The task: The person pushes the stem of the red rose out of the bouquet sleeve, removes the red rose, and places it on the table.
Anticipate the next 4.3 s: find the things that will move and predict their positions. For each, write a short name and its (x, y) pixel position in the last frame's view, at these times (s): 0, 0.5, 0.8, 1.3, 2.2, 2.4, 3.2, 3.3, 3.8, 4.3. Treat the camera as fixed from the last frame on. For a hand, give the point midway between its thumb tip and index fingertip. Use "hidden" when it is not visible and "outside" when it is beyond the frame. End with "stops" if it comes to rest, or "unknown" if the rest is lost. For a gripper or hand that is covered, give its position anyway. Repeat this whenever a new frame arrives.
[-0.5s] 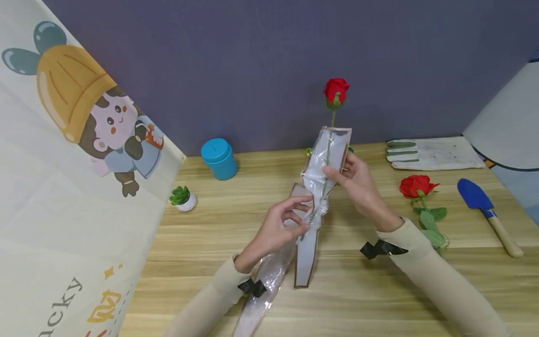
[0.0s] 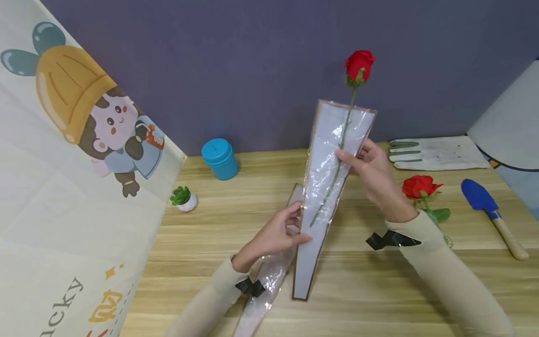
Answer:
red rose with a bare stem: (351, 105) (349, 117) (347, 128) (354, 141) (432, 83) (451, 84) (406, 152) (399, 161) (380, 198) (374, 215)
white translucent bouquet sleeve: (326, 187) (318, 191) (311, 191) (313, 205) (276, 218) (268, 219) (244, 227) stops
left hand: (313, 222) (309, 211) (303, 216) (304, 222) (262, 234) (257, 233) (238, 229) (238, 228) (235, 228) (234, 228)
right hand: (343, 147) (339, 153) (355, 143) (364, 130) (434, 83) (458, 79) (412, 145) (404, 152) (381, 183) (373, 198)

